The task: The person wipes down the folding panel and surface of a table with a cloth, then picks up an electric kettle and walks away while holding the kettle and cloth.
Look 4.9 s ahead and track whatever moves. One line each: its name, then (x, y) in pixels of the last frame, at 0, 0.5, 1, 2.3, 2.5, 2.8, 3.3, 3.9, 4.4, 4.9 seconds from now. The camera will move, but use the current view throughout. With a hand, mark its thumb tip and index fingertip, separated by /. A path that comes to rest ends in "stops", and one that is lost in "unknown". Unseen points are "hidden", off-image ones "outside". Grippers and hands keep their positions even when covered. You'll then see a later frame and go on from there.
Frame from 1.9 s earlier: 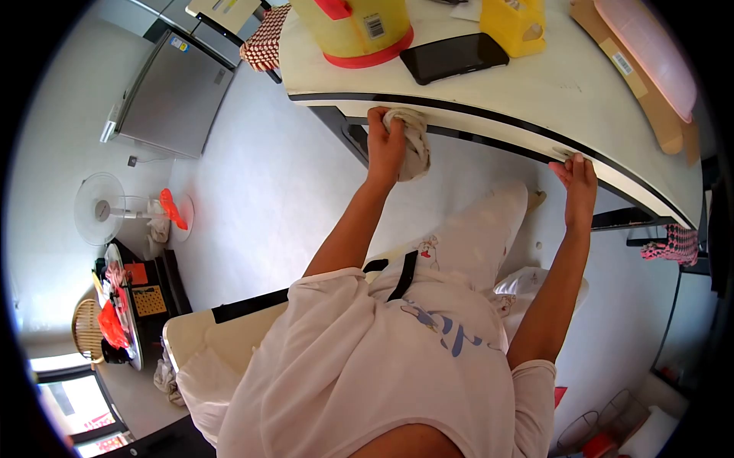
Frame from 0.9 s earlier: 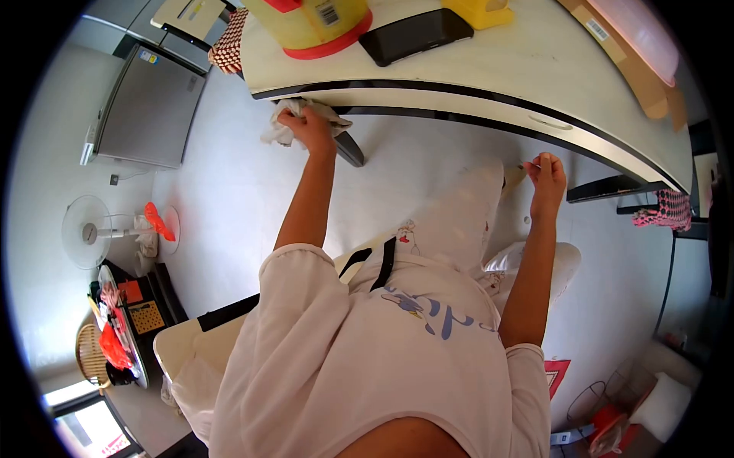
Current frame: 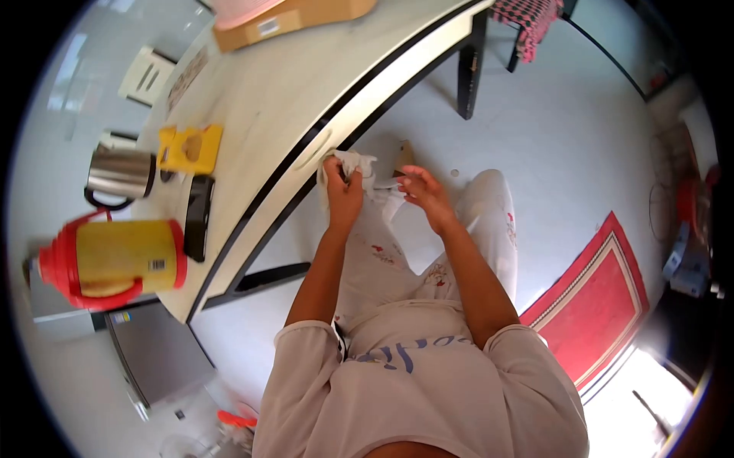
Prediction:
white cleaning cloth: (349, 174) (437, 131) (454, 64) (398, 81) (462, 29) (483, 1) (427, 35) (488, 3) (478, 3) outside
left hand: (359, 169)/(347, 157) (392, 148)/(401, 120) (321, 139)/(340, 101) (325, 125)/(346, 97) (321, 128)/(341, 97) (318, 126)/(339, 96) (315, 129)/(336, 97) (315, 125)/(339, 95) stops
right hand: (408, 178)/(406, 168) (433, 131)/(437, 122) (432, 61)/(449, 52) (363, 109)/(385, 74) (430, 28)/(448, 6) outside (418, 39)/(418, 22) outside outside outside

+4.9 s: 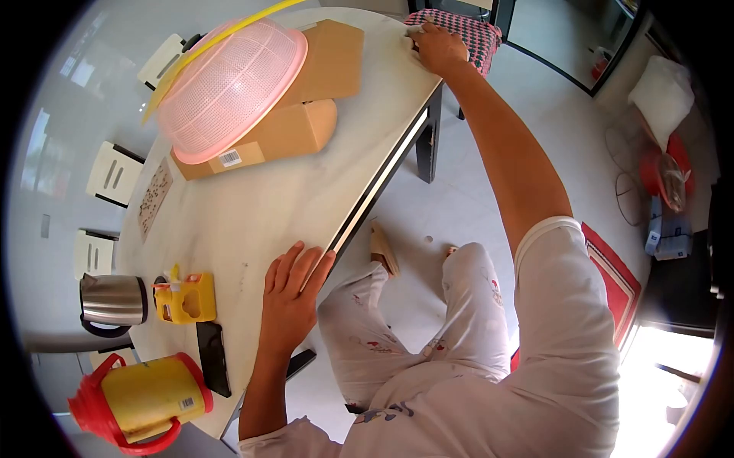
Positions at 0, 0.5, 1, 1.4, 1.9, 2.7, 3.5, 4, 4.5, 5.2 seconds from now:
white cleaning cloth: (417, 42) (417, 44) (337, 193) (300, 334) (250, 290) (242, 406) (264, 354) (373, 182) (407, 35) (420, 88)
left hand: (305, 283)/(329, 254) (304, 289)/(326, 260) (303, 300)/(313, 281) (308, 379)/(306, 376) (264, 413)/(249, 412) (228, 420)/(213, 417) (243, 418)/(227, 411) (258, 391)/(246, 379) (257, 271)/(255, 248) (143, 302)/(130, 311)
right hand: (421, 45)/(412, 35) (409, 71)/(391, 59) (348, 221)/(318, 215) (290, 326)/(271, 318) (236, 293)/(224, 280) (254, 410)/(237, 412) (268, 373)/(256, 372) (357, 170)/(346, 154) (390, 23)/(390, 13) (406, 70)/(405, 55)

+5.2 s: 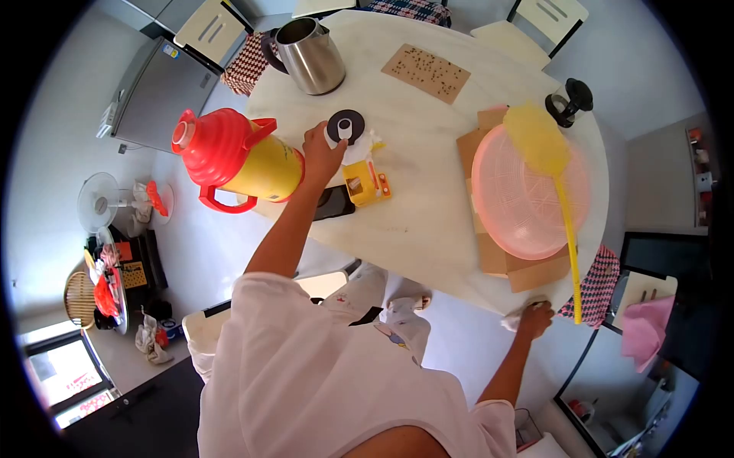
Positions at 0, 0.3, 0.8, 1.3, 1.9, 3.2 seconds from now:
white cleaning cloth: (523, 314) (490, 308) (479, 305) (483, 299) (476, 299) (513, 397)
stainless steel electric kettle: (310, 56) (310, 56) (310, 56) (310, 56) (309, 62) (656, 350)
round black kettle lid: (345, 126) (353, 125) (356, 105) outside (248, 67) (651, 362)
left hand: (344, 141)/(326, 122) (363, 132)/(338, 110) (363, 103)/(341, 93) outside (267, 62)/(274, 48) (673, 358)/(674, 346)
right hand: (535, 306)/(546, 304) (508, 310)/(510, 308) (492, 292)/(500, 290) (492, 292)/(501, 291) (489, 292)/(501, 293) (523, 398)/(524, 394)

